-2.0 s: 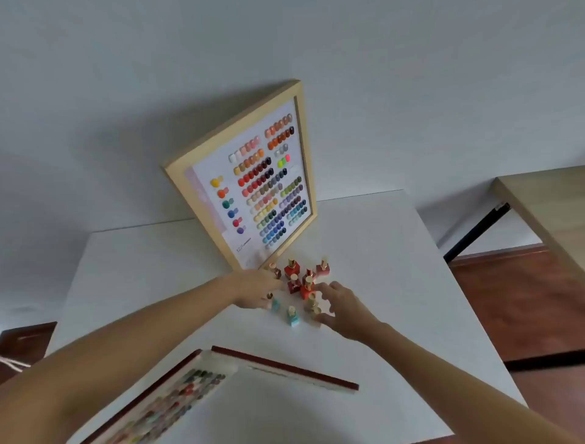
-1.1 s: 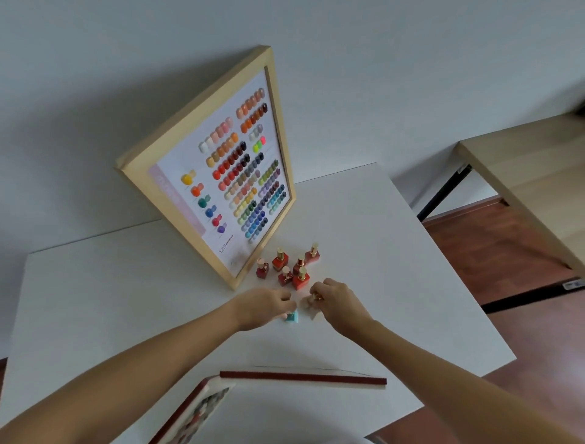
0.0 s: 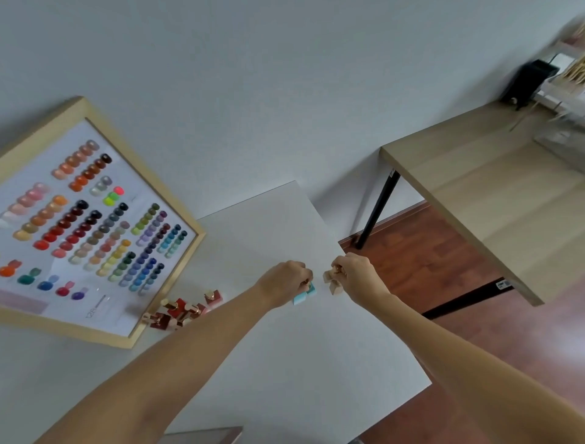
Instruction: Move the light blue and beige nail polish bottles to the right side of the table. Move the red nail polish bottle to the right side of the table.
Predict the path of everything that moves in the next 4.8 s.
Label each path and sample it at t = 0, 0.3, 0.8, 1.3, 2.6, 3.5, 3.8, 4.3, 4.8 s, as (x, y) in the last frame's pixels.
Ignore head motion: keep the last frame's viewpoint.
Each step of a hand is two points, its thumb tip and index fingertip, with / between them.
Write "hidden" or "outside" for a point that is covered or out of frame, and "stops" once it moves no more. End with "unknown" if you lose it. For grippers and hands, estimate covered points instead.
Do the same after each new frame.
pair of light blue nail polish bottles: (304, 293) (317, 285) (322, 282) hidden (319, 282) stops
pair of dark red nail polish bottles: (162, 320) (162, 320) (162, 320) (162, 320) (182, 331) (309, 316) (322, 308) (327, 306) (321, 300)
bright red nail polish bottle: (187, 320) (187, 320) (187, 320) (187, 320) (194, 331) (332, 325) (344, 311) (343, 309) (342, 306)
deep rose nail polish bottle: (195, 311) (195, 311) (195, 311) (195, 311) (196, 320) (328, 311) (340, 301) stops
left hand: (306, 278)/(303, 279) (318, 271)/(315, 272) (319, 287)/(318, 267) (201, 275)/(206, 256) (175, 331)/(182, 319) (304, 311)/(304, 305) (319, 301)/(324, 291) (324, 298)/(339, 284) (280, 289)/(284, 273)
right hand: (335, 272)/(335, 269) (335, 268)/(336, 267) (335, 277)/(333, 259) (271, 286)/(267, 276) (194, 318)/(194, 320) (338, 310)/(334, 309) (349, 299)/(345, 296) (349, 298)/(342, 289) (325, 279)/(323, 277)

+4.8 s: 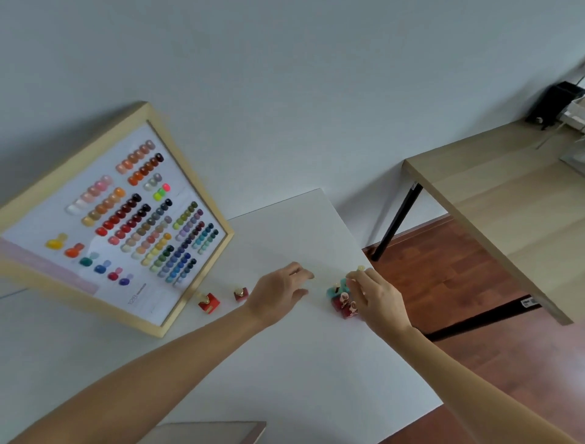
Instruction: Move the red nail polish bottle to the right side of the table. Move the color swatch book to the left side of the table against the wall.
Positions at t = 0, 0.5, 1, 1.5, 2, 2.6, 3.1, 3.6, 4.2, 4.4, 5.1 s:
color swatch book: (210, 433) (210, 433) (210, 433) (210, 433) (210, 433) (210, 433) (210, 433) (210, 433) (210, 433) outside outside
bright red nail polish bottle: (208, 303) (208, 303) (204, 305) (236, 310) (320, 325) (356, 321) (363, 319) (349, 353) (320, 422) (320, 422) hidden
dusty pink nail polish bottle: (240, 294) (240, 294) (235, 299) (263, 309) (346, 330) (377, 320) (382, 319) (369, 354) (343, 426) (343, 426) hidden
left hand: (307, 289)/(311, 274) (199, 304)/(203, 282) (197, 300)/(204, 289) (231, 302)/(233, 297) (319, 315)/(319, 312) (362, 316)/(364, 310) (354, 300)/(358, 295) (242, 323)/(247, 297) outside outside outside
right hand: (351, 282)/(349, 280) (246, 297)/(244, 284) (242, 293)/(231, 289) (273, 303)/(266, 299) (355, 327)/(349, 322) (382, 319)/(379, 319) (380, 321)/(380, 309) (301, 320)/(300, 306) outside/(147, 434) outside outside

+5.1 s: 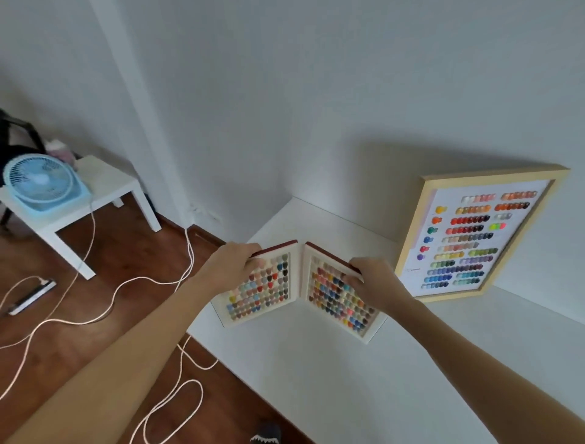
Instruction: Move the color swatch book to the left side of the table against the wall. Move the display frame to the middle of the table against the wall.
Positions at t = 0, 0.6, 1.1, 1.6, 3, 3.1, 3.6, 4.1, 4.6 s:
wooden display frame with nail colors: (473, 236) (473, 236) (473, 236) (473, 236) (466, 234) (466, 234) (465, 235) (458, 237) (454, 227)
color swatch book: (300, 282) (259, 243) (258, 241) (250, 238) stops
left hand: (262, 259)/(260, 259) (221, 216)/(216, 223) (223, 216)/(221, 220) (310, 193)/(311, 173) (417, 202)/(416, 177) (417, 200)/(418, 174) (406, 235)/(397, 198) (394, 239)/(393, 219) (392, 230)/(391, 215)
right hand: (343, 273)/(343, 273) (284, 221)/(287, 221) (281, 219)/(286, 217) (335, 191)/(338, 186) (579, 201)/outside (584, 207)/outside (551, 239)/outside (530, 266)/(538, 256) (521, 257)/(530, 246)

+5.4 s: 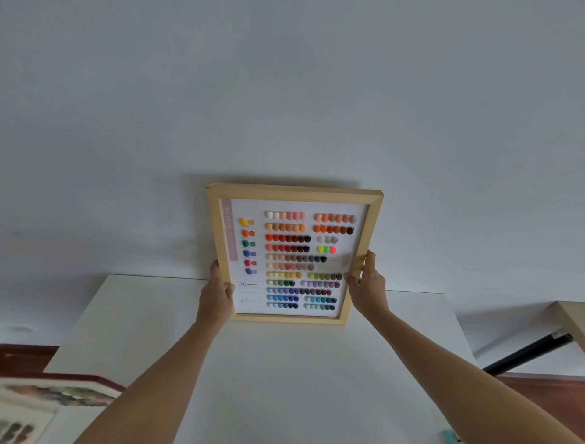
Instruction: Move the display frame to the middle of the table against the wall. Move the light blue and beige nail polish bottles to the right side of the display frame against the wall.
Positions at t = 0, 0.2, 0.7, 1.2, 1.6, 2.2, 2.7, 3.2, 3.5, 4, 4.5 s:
pair of light blue nail polish bottles: (450, 438) (450, 438) (450, 438) (450, 438) (450, 438) (450, 438) (450, 438) (460, 436) (465, 433) (449, 395) (438, 311)
pair of beige nail polish bottles: (491, 437) (491, 437) (491, 437) (491, 437) (491, 437) (491, 437) (491, 437) (496, 440) (500, 440) (482, 402) (460, 311)
left hand: (233, 286)/(220, 262) (233, 286)/(216, 256) (230, 298)/(208, 266) (329, 348)/(320, 314) (415, 433)/(421, 407) (475, 441)/(475, 432) (474, 443)/(490, 430) (476, 440)/(487, 429) (480, 441)/(484, 426) (456, 389)/(457, 380) (444, 305)/(444, 298)
right hand: (348, 272)/(358, 256) (350, 272)/(360, 252) (365, 286)/(383, 256) (473, 363)/(474, 344) outside outside outside/(518, 442) outside/(499, 418) (504, 432)/(500, 421) (495, 390)/(489, 383) (472, 301)/(469, 299)

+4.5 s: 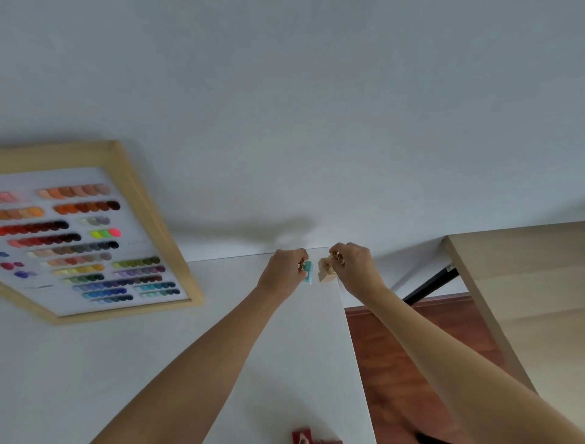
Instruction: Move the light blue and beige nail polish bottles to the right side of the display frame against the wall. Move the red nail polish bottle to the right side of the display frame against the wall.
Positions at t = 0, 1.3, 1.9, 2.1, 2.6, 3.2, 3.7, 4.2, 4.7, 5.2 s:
pair of light blue nail polish bottles: (306, 271) (308, 249) stops
pair of beige nail polish bottles: (326, 269) (323, 246) stops
pair of dark red nail polish bottles: (303, 437) (303, 437) (303, 437) (303, 437) (303, 437) outside (289, 437) (263, 434) outside (238, 404)
bright red nail polish bottle: outside outside outside outside outside outside outside outside outside (268, 411)
bright red nail polish bottle: outside outside outside outside outside outside outside outside outside (270, 424)
left hand: (303, 267)/(306, 258) (309, 257)/(306, 259) (302, 299)/(292, 279) (295, 355)/(295, 334) outside/(316, 433) outside (283, 443)/(293, 428) (256, 439)/(267, 423) outside/(254, 432) (231, 403)/(242, 388)
right hand: (334, 258)/(333, 255) (325, 257)/(324, 257) (339, 296)/(341, 279) (353, 345)/(350, 329) outside/(341, 441) outside/(328, 443) outside/(322, 441) outside outside (277, 427)/(272, 419)

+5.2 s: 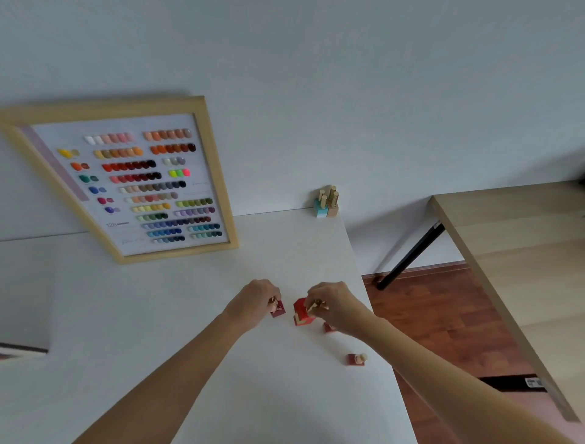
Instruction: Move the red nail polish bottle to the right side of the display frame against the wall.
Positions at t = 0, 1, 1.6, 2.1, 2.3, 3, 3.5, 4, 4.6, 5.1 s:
pair of dark red nail polish bottles: (277, 308) (295, 213) (297, 206) stops
bright red nail polish bottle: (302, 306) (307, 205) (309, 198) stops
bright red nail polish bottle: (303, 317) (308, 213) (311, 208) stops
deep rose nail polish bottle: (330, 327) (330, 327) (330, 327) (330, 327) (330, 327) (330, 327) (330, 327) (331, 326) (324, 339) (313, 341)
dusty pink nail polish bottle: (356, 359) (356, 359) (356, 359) (356, 359) (356, 359) (356, 359) (356, 359) (356, 356) (337, 376) (336, 382)
left hand: (274, 301)/(280, 293) (290, 208)/(295, 210) (298, 218)/(289, 198) (309, 214)/(297, 208) (309, 212)/(297, 210) (303, 234)/(290, 224) (323, 333)/(330, 310) (337, 327)/(331, 323) (323, 342)/(324, 336) (313, 344)/(315, 339)
right hand: (312, 307)/(307, 303) (314, 205)/(301, 203) (323, 209)/(324, 188) (332, 212)/(333, 208) (331, 212)/(331, 210) (341, 236)/(342, 223) (383, 323)/(360, 317) (360, 364)/(354, 352) (375, 353)/(351, 338) (340, 379)/(326, 369)

